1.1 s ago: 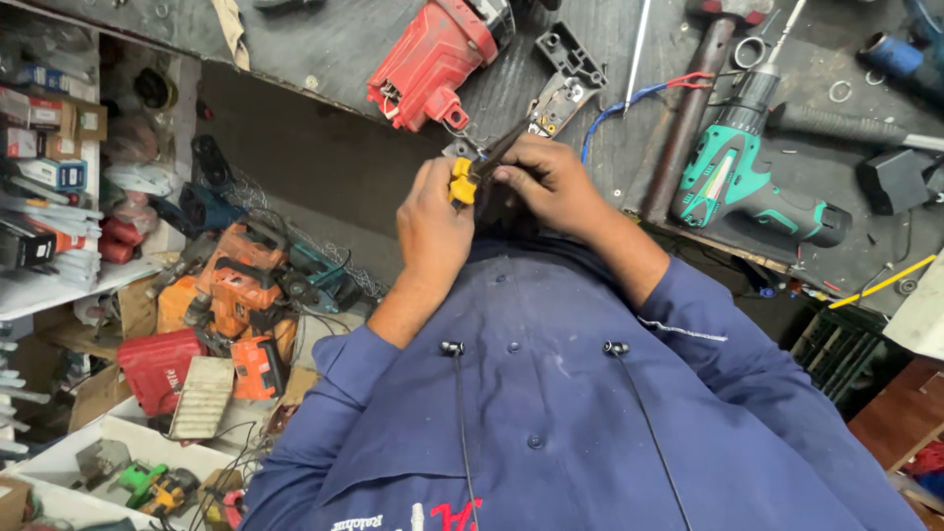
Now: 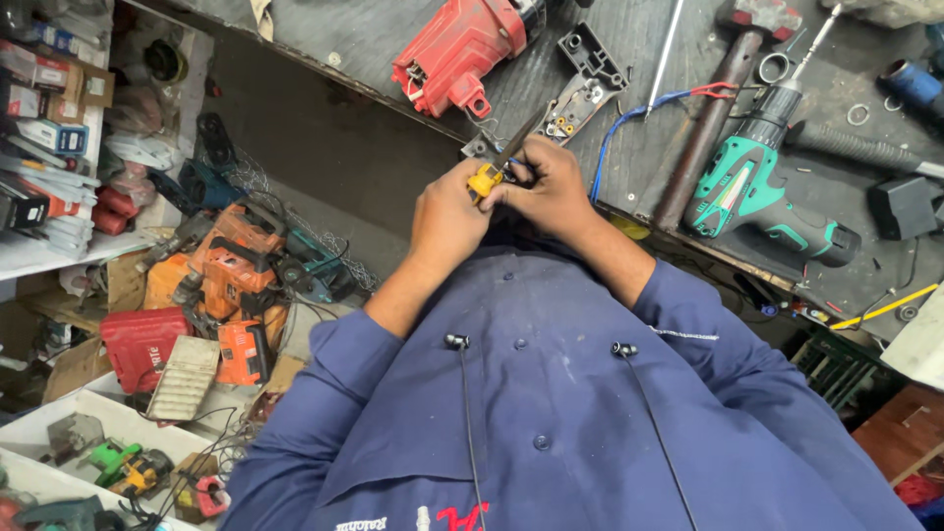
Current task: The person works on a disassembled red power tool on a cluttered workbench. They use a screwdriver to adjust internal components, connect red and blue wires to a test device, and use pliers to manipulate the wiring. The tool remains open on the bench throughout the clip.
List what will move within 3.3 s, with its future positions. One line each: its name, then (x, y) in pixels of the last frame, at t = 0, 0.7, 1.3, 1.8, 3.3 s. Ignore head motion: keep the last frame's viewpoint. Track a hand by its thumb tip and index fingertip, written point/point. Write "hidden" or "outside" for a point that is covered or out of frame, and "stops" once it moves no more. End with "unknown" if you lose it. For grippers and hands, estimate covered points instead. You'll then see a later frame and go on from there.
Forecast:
yellow-handled pliers: (491, 173) (502, 159) (293, 13) (304, 7) (304, 7)
open black switch handle housing with cord: (575, 103) (593, 109) (589, 83) (587, 78) (570, 83)
blue wire with red ends: (622, 118) (619, 123) (645, 110) (627, 115) (636, 107)
left hand: (499, 188)/(488, 170) (498, 161)/(491, 153) (321, 36)/outside (544, 167)/(562, 130) (516, 126)/(520, 118)
right hand: (482, 199)/(525, 177) (500, 171)/(538, 168) (552, 142)/(547, 129) (581, 167)/(589, 159) (541, 114)/(543, 116)

